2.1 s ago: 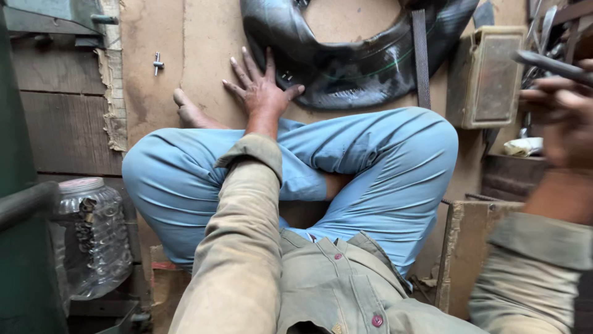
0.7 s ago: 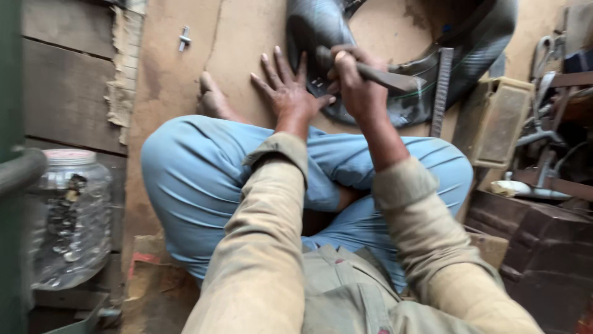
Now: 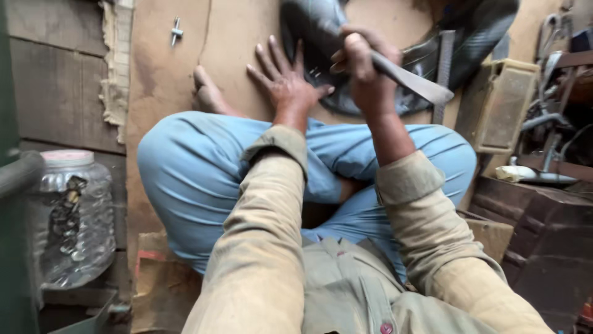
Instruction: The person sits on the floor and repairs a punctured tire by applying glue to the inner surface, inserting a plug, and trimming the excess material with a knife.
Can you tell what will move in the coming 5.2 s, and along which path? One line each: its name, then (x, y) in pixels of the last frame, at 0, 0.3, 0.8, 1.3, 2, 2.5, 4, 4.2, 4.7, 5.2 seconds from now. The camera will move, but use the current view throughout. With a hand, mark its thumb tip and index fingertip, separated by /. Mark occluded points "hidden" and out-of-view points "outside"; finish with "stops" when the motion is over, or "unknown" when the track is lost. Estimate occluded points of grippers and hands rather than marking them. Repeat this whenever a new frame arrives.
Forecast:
flat-ended metal tire lever: (387, 67) (375, 60) (368, 68) (400, 69) (361, 79) (382, 66) (378, 67) (362, 75) (379, 69) (358, 67)
right hand: (349, 52)/(341, 52) (344, 44)/(334, 42) (349, 50)/(342, 55) (361, 52)/(349, 57) (345, 54)/(337, 58) (350, 50)/(340, 55) (351, 55)/(342, 61) (345, 54)/(337, 60) (345, 52)/(337, 57) (340, 49)/(339, 53)

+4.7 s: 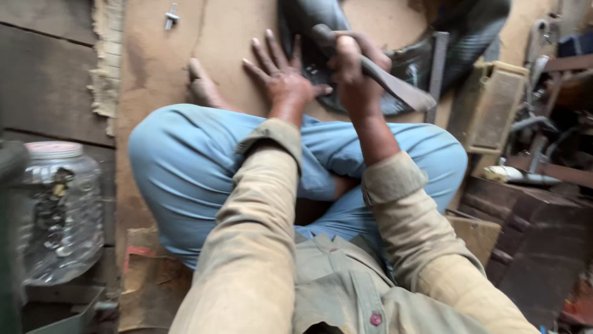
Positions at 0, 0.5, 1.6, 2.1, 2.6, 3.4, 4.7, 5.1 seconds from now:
flat-ended metal tire lever: (372, 70) (352, 67) (379, 70) (354, 64) (364, 80) (363, 72) hidden hidden
long flat metal file: (436, 76) (436, 76) (436, 76) (436, 76) (436, 76) (436, 76) (435, 74) (573, 113)
right hand: (339, 53)/(332, 57) (335, 49)/(334, 53) (346, 53)/(338, 54) (334, 51)/(331, 55) (336, 50)/(328, 56) (343, 52)/(338, 59) (422, 112)/(432, 105) (540, 114)/(554, 108)

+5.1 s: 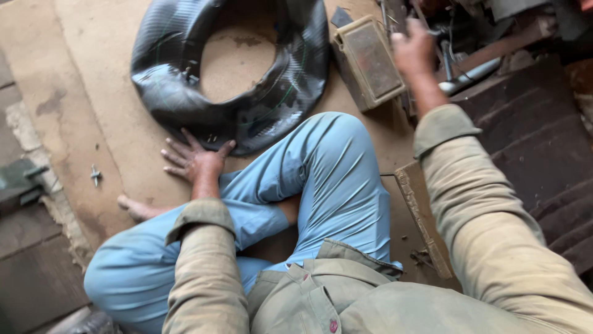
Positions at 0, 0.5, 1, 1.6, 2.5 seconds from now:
small metal valve stem: (95, 174) (95, 174) hidden hidden (127, 141)
left hand: (237, 143)/(182, 127) (180, 149)/(165, 149) (92, 146)/(97, 147) (107, 148)/(102, 151) (122, 131)/(125, 116)
right hand: (397, 35)/(405, 23) (262, 96)/(257, 92) (193, 124)/(190, 121) (198, 126)/(195, 121) (212, 124)/(220, 119)

